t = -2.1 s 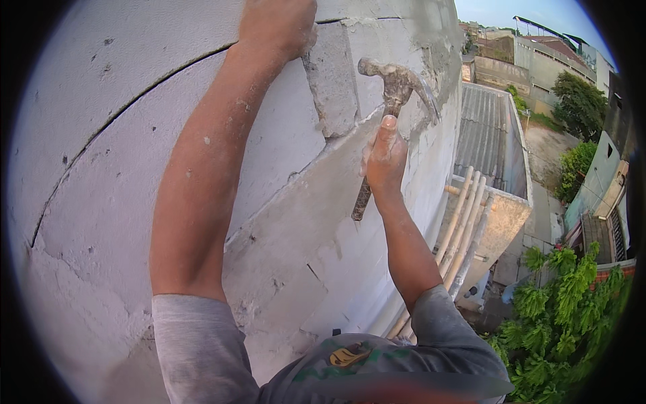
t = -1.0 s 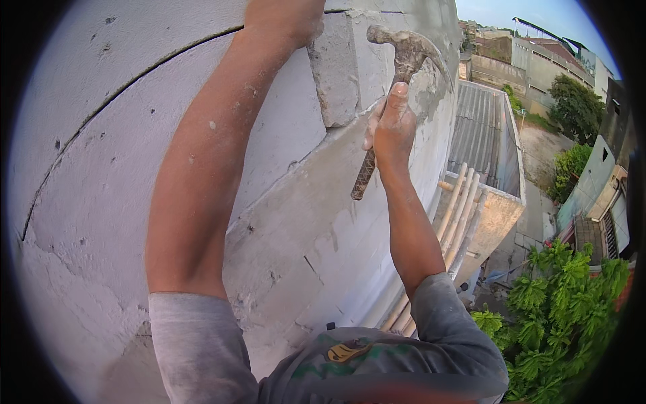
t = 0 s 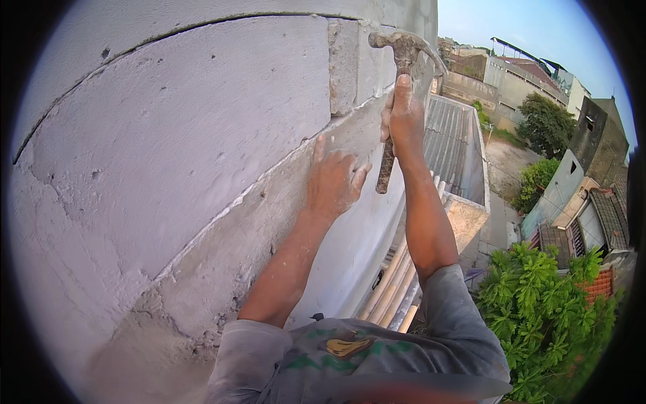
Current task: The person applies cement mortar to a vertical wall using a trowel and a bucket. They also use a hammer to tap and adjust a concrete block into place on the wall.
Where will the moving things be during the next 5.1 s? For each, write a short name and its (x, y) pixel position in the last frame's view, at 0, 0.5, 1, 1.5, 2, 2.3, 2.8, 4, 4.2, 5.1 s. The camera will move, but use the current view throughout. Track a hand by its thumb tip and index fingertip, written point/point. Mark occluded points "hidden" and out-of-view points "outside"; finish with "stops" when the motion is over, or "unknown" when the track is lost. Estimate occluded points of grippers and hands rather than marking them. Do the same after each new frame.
claw hammer: (401, 91) (388, 53) (374, 53) (368, 107) (353, 181) (341, 265) (365, 368) outside outside outside
left hand: (363, 172)/(353, 169) (290, 339)/(295, 333) (269, 368)/(273, 360) (266, 377)/(268, 368) (267, 381)/(267, 370) (263, 382)/(257, 372) (263, 386)/(258, 373) (267, 373)/(256, 352) (261, 374)/(250, 354) (298, 345)/(286, 324)
right hand: (405, 78)/(387, 111) (370, 39)/(390, 65) (350, 34)/(377, 59) (343, 84)/(363, 108) (332, 166)/(341, 183) (328, 257)/(326, 275) (355, 362)/(356, 367) outside outside outside

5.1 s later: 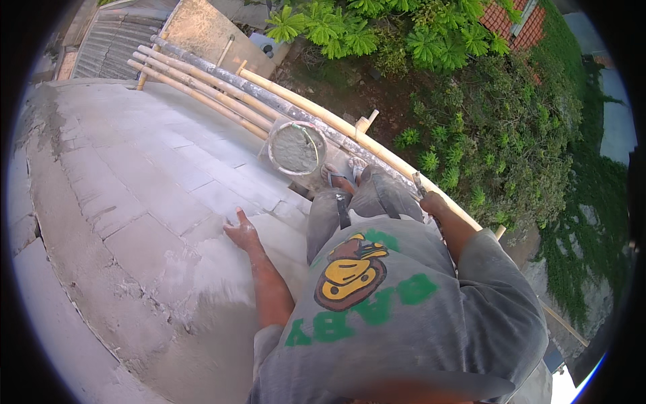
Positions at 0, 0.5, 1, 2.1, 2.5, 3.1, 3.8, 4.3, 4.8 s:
claw hammer: (424, 194) (411, 221) (394, 220) (365, 216) (365, 216) (365, 216) (365, 216) (365, 216) hidden
mortar trowel: (307, 142) (307, 142) (307, 142) (307, 142) (307, 142) (314, 150) (330, 159) (315, 171) (314, 172)
left hand: (238, 210)/(224, 221) (240, 211)/(226, 214) (280, 198)/(269, 199) (312, 191)/(300, 181) (305, 180)/(299, 184) (285, 175)/(285, 186) (282, 172)/(293, 174) (275, 169)/(281, 172) (274, 170)/(272, 176)
right hand: (420, 203)/(423, 204) (401, 212)/(406, 217) (390, 218)/(395, 221) (378, 204)/(383, 207) (369, 148)/(374, 153) (328, 162)/(338, 163) (347, 161)/(346, 151) (326, 183)/(329, 183) (324, 183)/(324, 179)

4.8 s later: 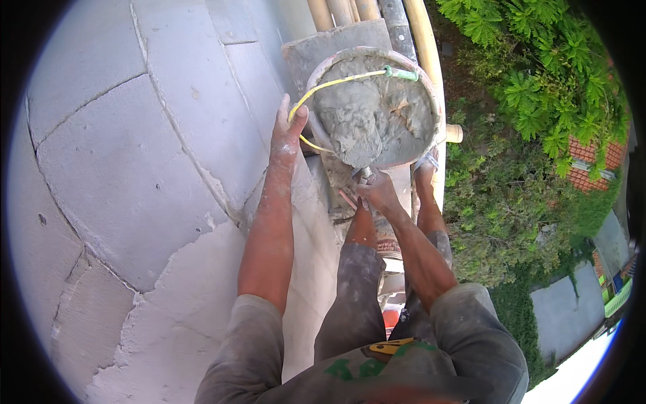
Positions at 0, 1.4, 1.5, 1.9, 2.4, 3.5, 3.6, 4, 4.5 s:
left hand: (303, 109)/(285, 99) (264, 334)/(276, 281) (251, 330)/(266, 275) (199, 352)/(220, 281) (135, 350)/(155, 263) (218, 340)/(243, 299) (198, 338)/(227, 290) (179, 336)/(203, 283) (197, 323)/(213, 279)

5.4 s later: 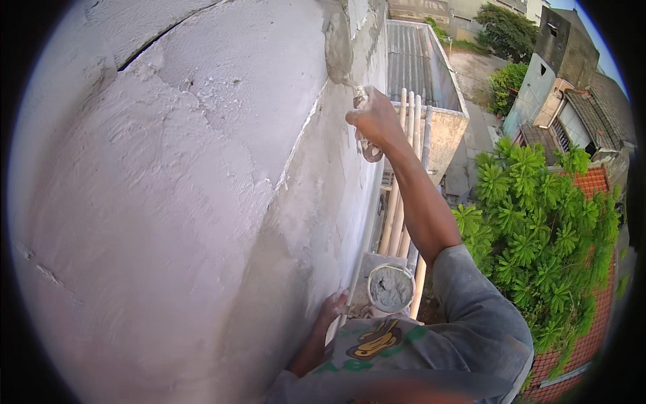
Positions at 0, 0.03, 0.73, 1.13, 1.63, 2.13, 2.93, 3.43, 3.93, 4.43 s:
mortar trowel: (350, 83) (349, 77) (369, 34) outside (347, 18) (372, 22) (371, 7) (381, 14) (413, 120) (420, 251)
left hand: (345, 291)/(345, 295) (345, 290)/(344, 294) (348, 284)/(346, 284) (347, 294)/(345, 292) (346, 295)/(343, 296) (346, 292)/(346, 291) (341, 294)/(336, 295) (341, 295)/(339, 295) (342, 295)/(338, 292) (351, 264)/(348, 257)
right hand: (354, 111)/(359, 104) (353, 108)/(358, 101) (362, 59)/(363, 60) (358, 29)/(361, 32) (353, 53)/(361, 44) (367, 50)/(367, 51) (371, 29)/(366, 33) (383, 41)/(373, 41) (418, 158)/(406, 148) (431, 280)/(424, 275)

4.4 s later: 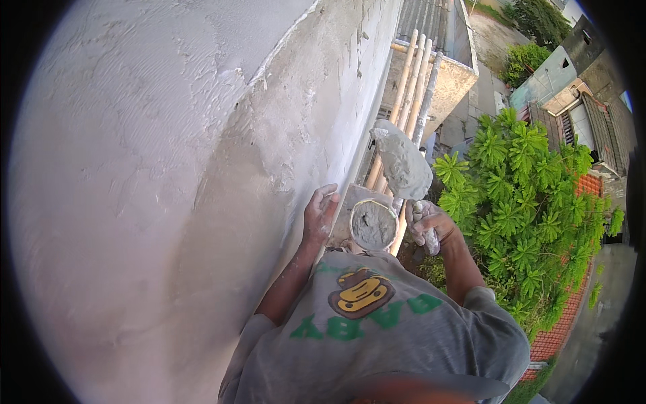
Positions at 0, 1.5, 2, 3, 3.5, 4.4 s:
mortar trowel: (414, 195) (427, 31) outside outside outside (343, 19)
left hand: (336, 196)/(333, 188) (336, 176)/(330, 167) (326, 235)/(329, 234) (321, 238)/(323, 238) (327, 224)/(328, 222) (325, 228)/(325, 227)
right hand: (421, 229)/(414, 222) (416, 57)/(420, 49) outside outside outside (347, 43)/(342, 19)

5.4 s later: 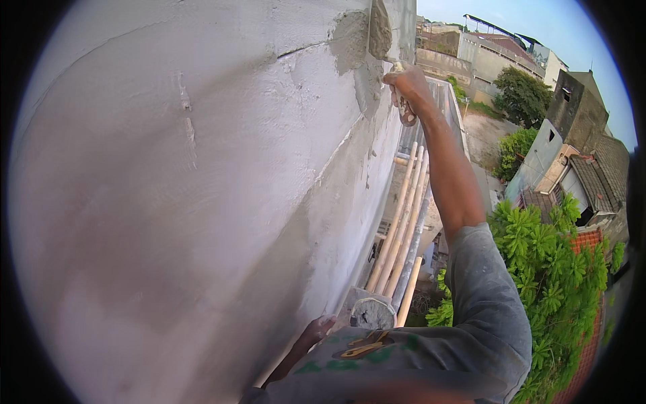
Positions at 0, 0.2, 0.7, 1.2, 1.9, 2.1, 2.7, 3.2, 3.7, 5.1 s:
mortar trowel: (389, 59) (369, 79) (390, 90) (353, 178) (365, 143) (358, 98) (381, 280) (389, 306) (407, 330) (421, 392)
left hand: (335, 318)/(333, 317) (325, 324)/(326, 325) (333, 315)/(332, 314) (332, 313)/(330, 313) (331, 310)/(329, 311) (325, 315)/(324, 317) (325, 317)/(322, 321) (338, 298)/(333, 305) (331, 287)/(322, 293) (313, 276)/(304, 267)
right hand: (387, 79)/(391, 80) (365, 96)/(371, 92) (383, 109)/(386, 107) (347, 186)/(350, 173) (360, 161)/(367, 154) (358, 119)/(362, 112) (381, 299)/(380, 291) (386, 324)/(384, 317) (400, 346)/(401, 345) (408, 400)/(409, 399)

